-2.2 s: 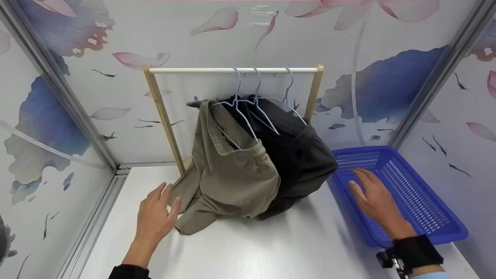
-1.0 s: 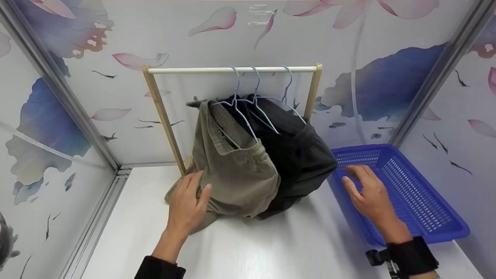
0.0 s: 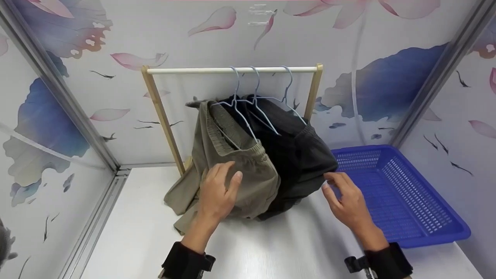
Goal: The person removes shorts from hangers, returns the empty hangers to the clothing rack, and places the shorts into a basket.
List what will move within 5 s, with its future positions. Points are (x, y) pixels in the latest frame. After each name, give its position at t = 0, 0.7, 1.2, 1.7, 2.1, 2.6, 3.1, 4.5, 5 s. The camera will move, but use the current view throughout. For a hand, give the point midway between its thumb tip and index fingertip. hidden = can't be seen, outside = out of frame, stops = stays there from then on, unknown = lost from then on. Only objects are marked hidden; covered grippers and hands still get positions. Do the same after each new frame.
khaki shorts: (229, 174) (229, 174) (229, 174) (220, 175) (219, 176) (215, 178) (209, 179) stops
light blue wire hanger: (236, 115) (236, 115) (236, 115) (236, 115) (234, 117) (229, 117) (220, 118) (210, 120) (207, 127)
left hand: (242, 169) (264, 169) (271, 168) (271, 168) (266, 168) (250, 158) (238, 155) (218, 161) (215, 171)
right hand: (327, 180) (316, 187) (313, 187) (314, 187) (314, 188) (316, 189) (311, 190) (301, 191) (301, 194)

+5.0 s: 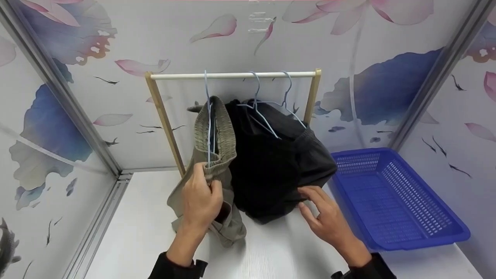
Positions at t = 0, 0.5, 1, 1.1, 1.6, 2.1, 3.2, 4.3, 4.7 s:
khaki shorts: (212, 177) (213, 180) (213, 188) (213, 189) (212, 196) (210, 201) (210, 205) (213, 216) (217, 218)
light blue wire hanger: (209, 130) (211, 143) (212, 155) (213, 157) (213, 166) (216, 177) (227, 202) (221, 219) (228, 221)
left hand: (217, 173) (218, 187) (219, 200) (218, 202) (214, 215) (209, 225) (193, 237) (177, 245) (182, 247)
right hand: (302, 196) (298, 201) (294, 207) (293, 207) (293, 209) (295, 209) (301, 208) (297, 208) (294, 207)

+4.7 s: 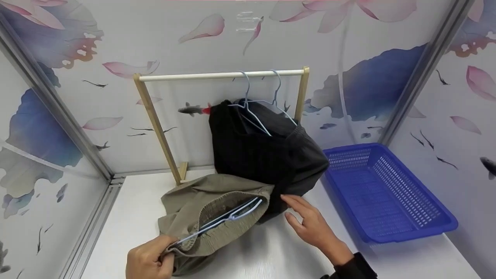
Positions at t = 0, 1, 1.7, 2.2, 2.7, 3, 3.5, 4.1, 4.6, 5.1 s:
khaki shorts: (211, 219) (219, 223) (224, 223) (226, 224) (227, 225) (228, 226) (230, 226) (231, 230) stops
light blue wire hanger: (222, 221) (237, 224) (247, 218) (253, 213) (257, 211) (258, 210) (260, 208) (258, 209) stops
left hand: (176, 248) (188, 244) (202, 234) (208, 228) (214, 223) (216, 220) (217, 218) (215, 219) (223, 216) (224, 215)
right hand: (287, 204) (300, 199) (305, 199) (308, 200) (309, 203) (311, 203) (309, 203) (305, 204) stops

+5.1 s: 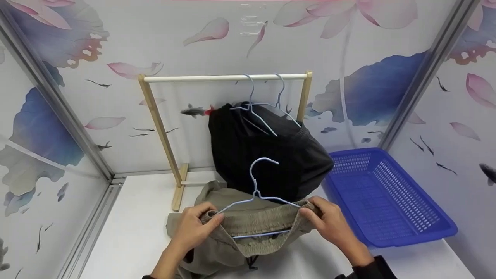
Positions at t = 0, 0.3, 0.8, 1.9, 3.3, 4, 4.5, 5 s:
light blue wire hanger: (257, 210) (256, 210) (253, 211) (248, 211) (245, 211) (242, 210) (238, 210) (236, 211)
left hand: (225, 216) (223, 216) (225, 210) (231, 208) (227, 206) (235, 206) (231, 207) (228, 206)

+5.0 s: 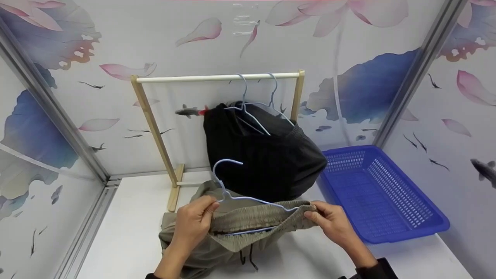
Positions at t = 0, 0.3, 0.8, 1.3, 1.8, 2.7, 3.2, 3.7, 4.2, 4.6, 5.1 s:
light blue wire hanger: (231, 210) (230, 210) (230, 209) (228, 205) (227, 205) (231, 206) (235, 209) (243, 215) (246, 213) (250, 210) (250, 211)
left hand: (223, 206) (222, 205) (221, 204) (214, 200) (214, 201) (221, 203) (226, 205) (235, 208) (238, 206) (235, 205) (232, 206)

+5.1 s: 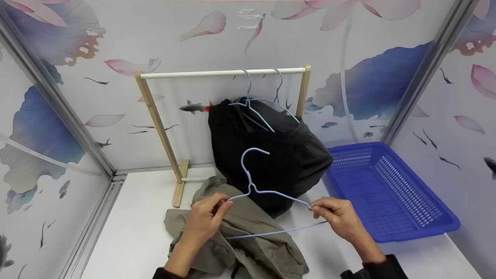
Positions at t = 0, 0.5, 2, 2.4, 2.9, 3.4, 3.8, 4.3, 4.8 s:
light blue wire hanger: (254, 208) (257, 206) (266, 201) (266, 200) (269, 199) (271, 197) (273, 193) (262, 194) (254, 195)
left hand: (236, 203) (234, 207) (217, 209) (220, 215) (220, 222) (225, 219) (230, 210) (219, 208) (210, 210)
right hand: (316, 209) (318, 207) (326, 203) (328, 201) (331, 201) (333, 201) (333, 199) (320, 199) (313, 200)

